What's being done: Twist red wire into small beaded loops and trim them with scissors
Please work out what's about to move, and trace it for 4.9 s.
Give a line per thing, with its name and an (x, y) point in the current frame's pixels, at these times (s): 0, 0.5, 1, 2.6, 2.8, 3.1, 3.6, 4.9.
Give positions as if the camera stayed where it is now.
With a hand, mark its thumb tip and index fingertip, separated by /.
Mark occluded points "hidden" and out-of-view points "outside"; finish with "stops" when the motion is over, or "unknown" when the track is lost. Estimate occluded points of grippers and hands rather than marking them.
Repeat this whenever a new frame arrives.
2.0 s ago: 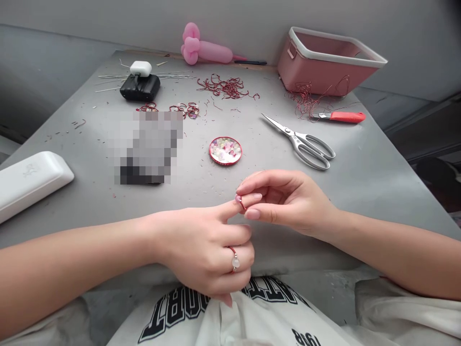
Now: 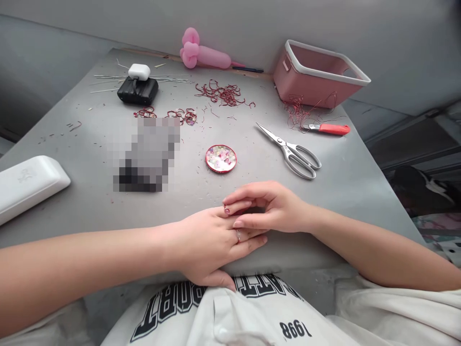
small red wire ring with pink bead: (227, 210) (248, 180) (192, 118) hidden hidden hidden hidden hidden
tangled bundle of thin red wire: (297, 112) (297, 112) (297, 112) (299, 101) (286, 122) (249, 178) (232, 206) (225, 205)
left hand: (238, 288)/(265, 238) (243, 256)/(247, 234) (240, 248)/(246, 235) (238, 249)/(247, 236) (243, 246)/(254, 216) (230, 174)/(234, 149) (246, 202)/(247, 187) (231, 196)/(249, 193)
right hand: (234, 223)/(223, 207) (238, 190)/(237, 183) (193, 124)/(189, 117) (296, 83)/(299, 88) unknown

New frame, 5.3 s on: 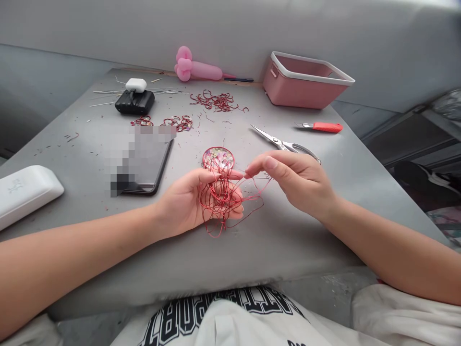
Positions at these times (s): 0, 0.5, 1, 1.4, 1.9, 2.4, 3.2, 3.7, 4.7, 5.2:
tangled bundle of thin red wire: (220, 199) (217, 192) (221, 182) (221, 181) (220, 182) (220, 184) (225, 192) (230, 197) (230, 193) (232, 190)
left hand: (220, 176)/(239, 179) (217, 173)/(236, 175) (226, 164)/(234, 165) (229, 159)/(232, 167) (227, 160)/(223, 178) (224, 157)/(224, 180) (229, 161)/(226, 182) (235, 168)/(230, 187) (235, 165)/(228, 184) (243, 174)/(234, 188)
right hand: (260, 162)/(248, 173) (255, 188)/(252, 190) (259, 182)/(249, 177) (257, 185)/(253, 190) (263, 182)/(265, 185) (274, 191)/(278, 202) (274, 175)/(267, 184) (254, 181)/(252, 186) (251, 185)/(252, 186) (249, 191)/(252, 198)

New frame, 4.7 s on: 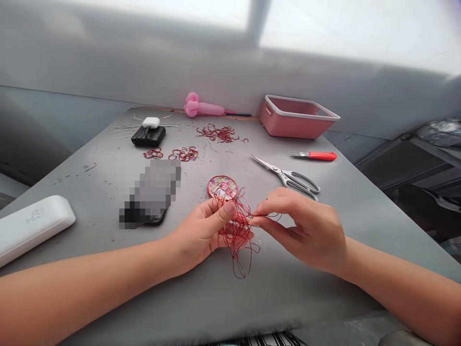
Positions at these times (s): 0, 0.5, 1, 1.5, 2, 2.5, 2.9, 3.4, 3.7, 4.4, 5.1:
tangled bundle of thin red wire: (236, 227) (239, 224) (238, 217) (236, 216) (231, 217) (238, 231) (236, 228) (235, 226) (236, 224) (227, 207) (224, 202)
left hand: (241, 202)/(234, 216) (249, 212)/(240, 221) (263, 229)/(254, 222) (252, 214)/(237, 222) (249, 206)/(238, 213) (257, 225)/(235, 227) (259, 224)/(235, 229) (260, 226)/(236, 228) (258, 228)/(237, 229) (233, 216)/(227, 192) (225, 204)/(214, 198)
right hand: (257, 218)/(257, 221) (254, 225)/(258, 233) (257, 220)/(263, 229) (255, 228)/(259, 234) (265, 209)/(252, 203) (269, 219)/(258, 233) (263, 243)/(251, 255) (248, 243)/(244, 251) (248, 243)/(247, 253) (270, 254)/(288, 258) (316, 204)/(317, 179)

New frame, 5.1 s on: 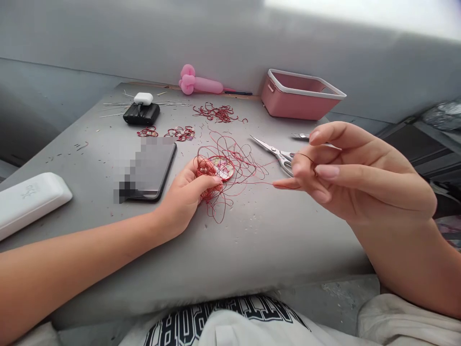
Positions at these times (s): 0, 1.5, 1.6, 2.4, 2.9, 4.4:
tangled bundle of thin red wire: (218, 175) (200, 179) (203, 180) (210, 205) (206, 232) (202, 238)
single strand of red wire: hidden (270, 198) (268, 195) (257, 197) (256, 201) (246, 202)
left hand: (220, 180)/(210, 175) (199, 168)/(206, 176) (202, 164)/(220, 167) (213, 196)/(222, 164) (246, 201)/(240, 199) (242, 201)/(229, 215)
right hand: (311, 171)/(314, 145) (259, 191)/(276, 197) (258, 181)/(275, 188) (259, 214)/(248, 162) (288, 162)/(247, 157) (272, 175)/(274, 183)

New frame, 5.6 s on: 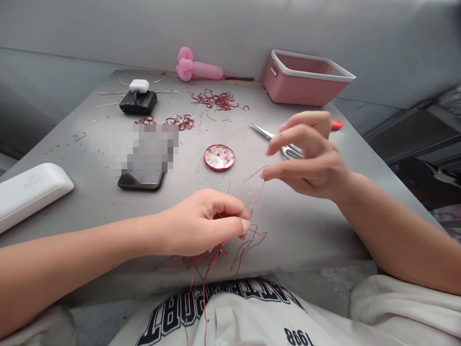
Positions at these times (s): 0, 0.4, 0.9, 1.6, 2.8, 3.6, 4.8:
tangled bundle of thin red wire: (204, 256) (199, 242) (200, 237) (207, 233) (202, 215) (202, 216) (171, 200)
single strand of red wire: (252, 210) (251, 186) (246, 201) (251, 174) (249, 160) (256, 154) (251, 138)
left hand: (250, 226)/(232, 240) (242, 210)/(229, 222) (241, 202)/(230, 215) (241, 200)/(243, 206) (222, 175)/(226, 176) (225, 177)/(231, 180) (206, 186)/(207, 178)
right hand: (268, 169)/(262, 182) (277, 136)/(273, 148) (298, 108)/(300, 114) (246, 188)/(237, 189) (272, 148)/(273, 155) (274, 141)/(276, 131) (269, 143)/(269, 148)

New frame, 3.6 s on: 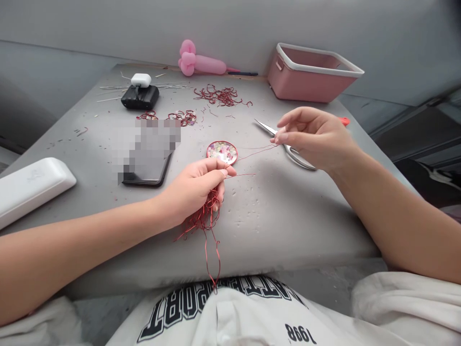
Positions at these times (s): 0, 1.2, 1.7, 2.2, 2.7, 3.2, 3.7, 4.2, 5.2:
tangled bundle of thin red wire: (204, 213) (173, 196) (144, 170) (119, 149) stops
single strand of red wire: (259, 151) (254, 135) (246, 140) (258, 154) (252, 175) (251, 169) (257, 192) (249, 179) (264, 184)
left hand: (228, 173)/(234, 176) (208, 182)/(209, 175) (181, 181)/(203, 77) (244, 178)/(263, 162) (238, 173)/(243, 173) (238, 170)/(240, 174) (239, 178)/(240, 180) (236, 179)/(243, 186) (249, 186)/(254, 190)
right hand: (278, 137)/(280, 127) (273, 140)/(273, 145) (272, 147)/(269, 154) (266, 154)/(258, 158) (274, 169)/(265, 169) (286, 123)/(261, 140) (245, 175)/(253, 179) (252, 189)/(249, 172) (250, 169)/(258, 175)

